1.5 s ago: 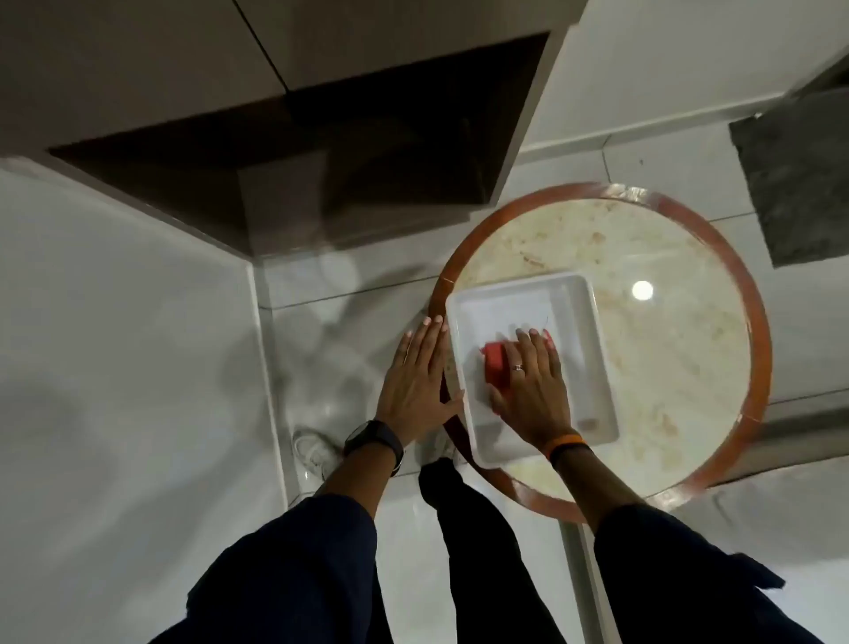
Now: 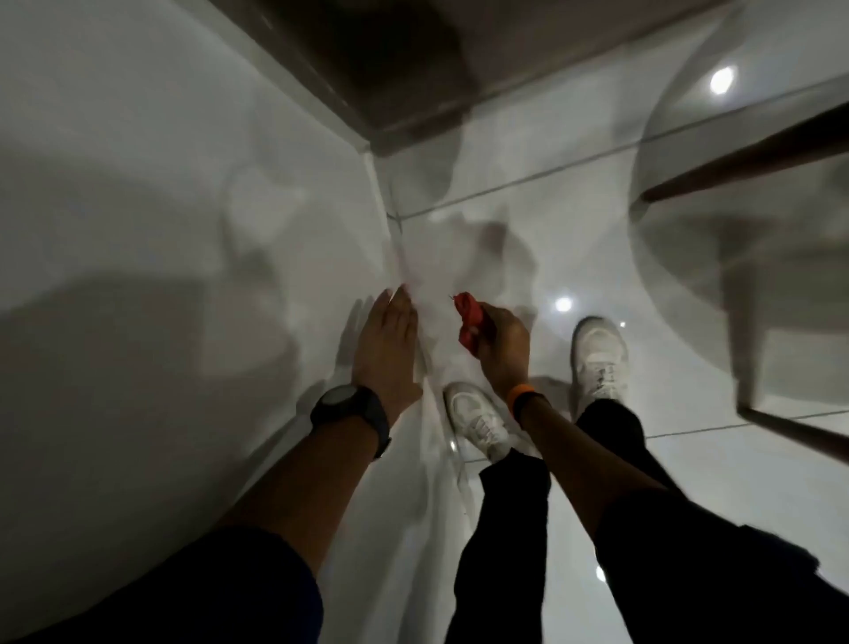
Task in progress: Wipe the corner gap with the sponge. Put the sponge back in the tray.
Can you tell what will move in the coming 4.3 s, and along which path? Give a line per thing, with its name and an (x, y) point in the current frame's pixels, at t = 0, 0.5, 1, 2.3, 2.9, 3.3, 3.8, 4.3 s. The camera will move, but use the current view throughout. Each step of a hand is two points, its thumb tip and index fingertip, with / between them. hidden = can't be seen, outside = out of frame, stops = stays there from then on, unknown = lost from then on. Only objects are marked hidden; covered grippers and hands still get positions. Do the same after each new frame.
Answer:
red sponge: (468, 323) (404, 280) (403, 277) (396, 267) (421, 356) (404, 280) (442, 340) outside
left hand: (430, 371)/(414, 292) (391, 309)/(380, 252) (397, 307)/(389, 259) (394, 299)/(383, 259) (396, 323)/(384, 274) (393, 315)/(385, 265) (426, 351)/(413, 283) outside
right hand: (470, 330)/(463, 313) (407, 274)/(411, 260) (403, 262)/(410, 249) (400, 261)/(401, 253) (419, 344)/(426, 335) (409, 290)/(413, 268) (454, 342)/(448, 340) outside

